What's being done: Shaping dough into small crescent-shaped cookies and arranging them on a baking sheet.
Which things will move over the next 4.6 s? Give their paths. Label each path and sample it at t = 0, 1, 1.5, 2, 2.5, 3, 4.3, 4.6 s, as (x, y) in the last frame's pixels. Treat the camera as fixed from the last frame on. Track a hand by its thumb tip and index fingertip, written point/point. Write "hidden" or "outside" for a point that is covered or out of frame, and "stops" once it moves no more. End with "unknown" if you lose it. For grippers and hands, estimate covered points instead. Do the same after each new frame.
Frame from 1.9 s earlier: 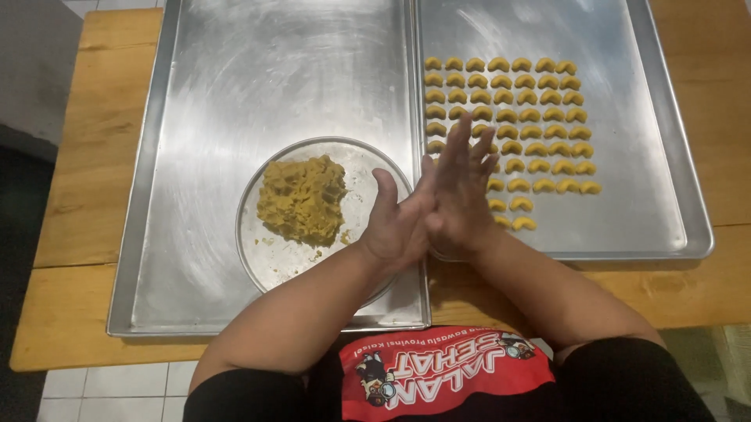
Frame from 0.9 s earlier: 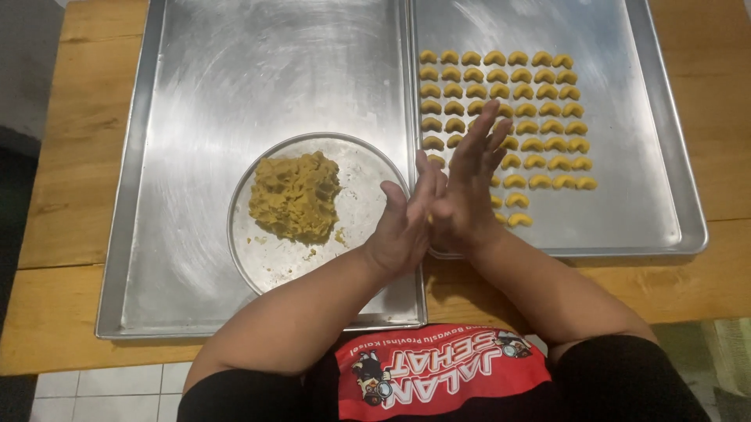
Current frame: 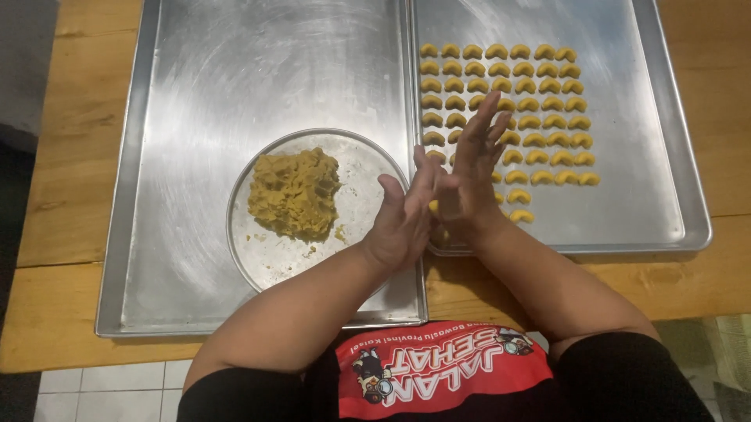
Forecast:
small yellow dough piece: (433, 207) (423, 212) (453, 220) (512, 207) (557, 196) (549, 192) (542, 194) (542, 194)
left hand: (368, 178)/(428, 147) (369, 162)/(455, 162) (397, 174)/(454, 160) (528, 195)/(520, 172) (515, 180)/(505, 153) (521, 193)/(502, 155) (446, 175)/(448, 162) (367, 148)/(372, 131)
right hand: (433, 168)/(491, 99) (448, 204)/(482, 96) (452, 232)/(454, 211) (525, 234)/(524, 222) (558, 199)/(562, 186) (558, 197)/(560, 182) (499, 223)/(513, 223) (504, 225)/(514, 219)

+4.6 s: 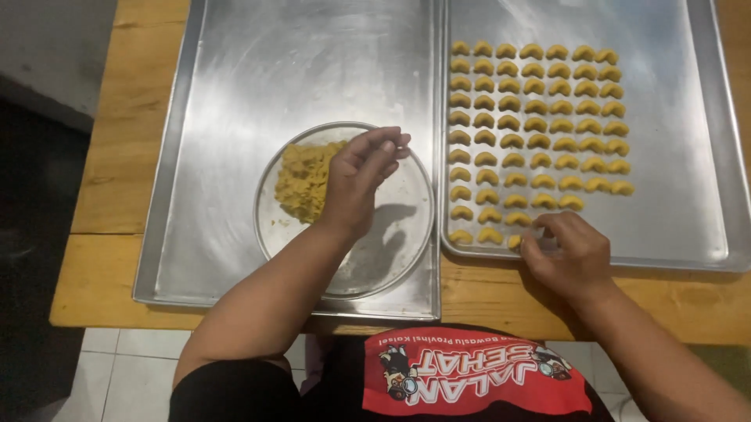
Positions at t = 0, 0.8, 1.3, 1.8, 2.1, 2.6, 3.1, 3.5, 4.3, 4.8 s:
small yellow dough piece: hidden hidden (377, 170) (372, 191) (374, 187) (322, 157) (344, 177) hidden hidden hidden
left hand: (390, 144)/(397, 128) (326, 119)/(332, 105) (346, 128)/(363, 119) (366, 150)/(410, 153) (363, 144)/(401, 136) (292, 113)/(317, 100) (276, 134)/(367, 112) (341, 147)/(399, 142) (391, 155)/(474, 150) (375, 155)/(471, 142)
right hand: (525, 231)/(536, 225) (351, 170)/(352, 173) (390, 160)/(376, 158) (370, 201)/(367, 189) (375, 196)/(373, 180) (369, 141)/(365, 134) (403, 143)/(402, 135) (358, 305)/(340, 201) (402, 273)/(434, 162) (410, 260)/(442, 157)

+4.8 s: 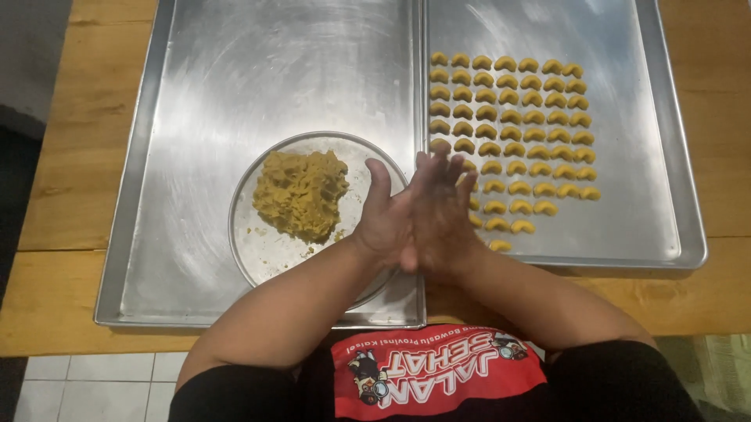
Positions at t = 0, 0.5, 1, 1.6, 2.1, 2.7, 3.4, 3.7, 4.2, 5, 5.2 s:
left hand: (361, 164)/(456, 151) (371, 167)/(456, 150) (382, 176)/(458, 174) (374, 180)/(431, 137) (365, 151)/(441, 154) (361, 159)/(451, 144) (379, 160)/(460, 169) (355, 154)/(450, 148) (366, 163)/(455, 153) (360, 157)/(447, 145) (373, 152)/(458, 148)
right hand: (398, 269)/(427, 165) (430, 225)/(468, 126) (431, 211)/(473, 115) (409, 239)/(443, 137) (387, 282)/(405, 168) (414, 239)/(444, 141) (402, 222)/(429, 130) (433, 200)/(448, 120) (419, 206)/(450, 118) (419, 222)/(449, 133) (395, 244)/(426, 142)

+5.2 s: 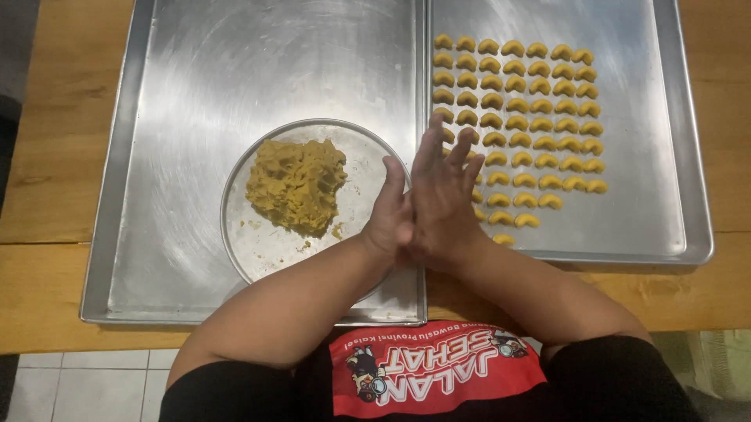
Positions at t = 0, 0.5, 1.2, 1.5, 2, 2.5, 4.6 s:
left hand: (375, 145)/(465, 141) (379, 150)/(457, 157) (364, 156)/(460, 152) (375, 154)/(460, 154) (385, 193)/(456, 139) (384, 183)/(462, 124) (537, 186)/(528, 167)
right hand: (396, 243)/(431, 135) (395, 235)/(418, 132) (438, 195)/(467, 110) (396, 288)/(426, 166) (411, 263)/(440, 149) (423, 229)/(418, 142) (515, 250)/(519, 234)

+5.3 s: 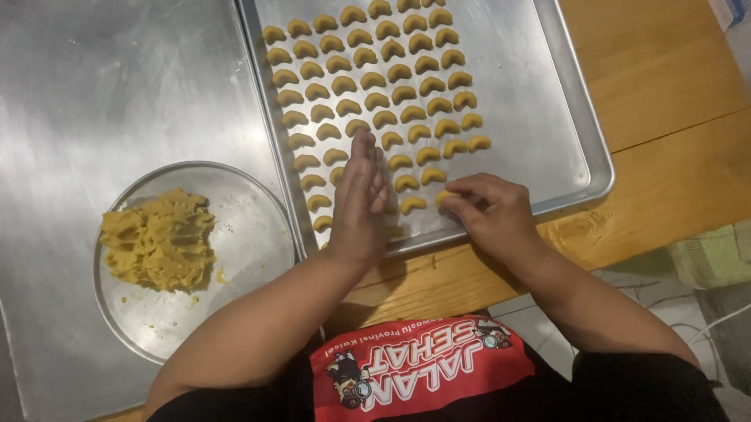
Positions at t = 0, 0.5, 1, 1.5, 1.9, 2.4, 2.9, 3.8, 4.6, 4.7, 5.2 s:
small yellow dough piece: (445, 198) (442, 197) (440, 197) (432, 202) (424, 206) stops
small yellow dough piece: hidden hidden hidden hidden hidden hidden (198, 208) (245, 259) hidden hidden hidden
left hand: (364, 166)/(359, 136) (400, 172)/(386, 144) (406, 174)/(405, 152) (312, 202)/(317, 168) (97, 224)/(106, 188) (64, 228)/(72, 191) (70, 226)/(97, 190) (156, 223)/(224, 201) (151, 226)/(256, 182) (155, 224)/(268, 194) (157, 329)/(175, 217)
right hand: (445, 198)/(447, 187) (445, 203)/(450, 185) (452, 201)/(453, 191) (390, 226)/(391, 204) (259, 243)/(241, 230) (192, 227)/(179, 219) (196, 212)/(198, 204) (173, 267)/(149, 212) (225, 279)/(221, 158) (217, 312)/(204, 186) (223, 329)/(200, 205)

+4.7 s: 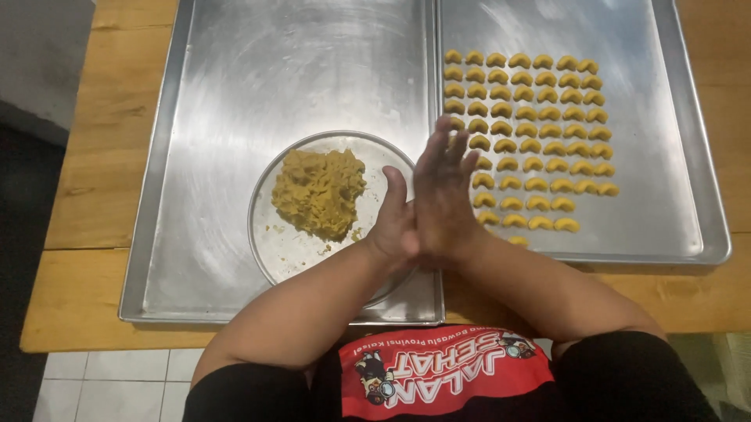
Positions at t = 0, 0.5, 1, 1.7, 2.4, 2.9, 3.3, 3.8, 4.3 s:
left hand: (373, 164)/(464, 169) (373, 242)/(426, 156) (377, 241)/(423, 158) (364, 164)/(457, 167) (346, 155)/(438, 134) (359, 167)/(448, 150) (357, 164)/(446, 142) (349, 165)/(439, 141) (366, 168)/(442, 127)
right hand: (397, 252)/(437, 143) (392, 269)/(422, 158) (396, 269)/(427, 159) (411, 227)/(434, 133) (406, 215)/(433, 125) (418, 224)/(448, 122) (406, 240)/(431, 140) (412, 218)/(424, 126) (409, 247)/(426, 135)

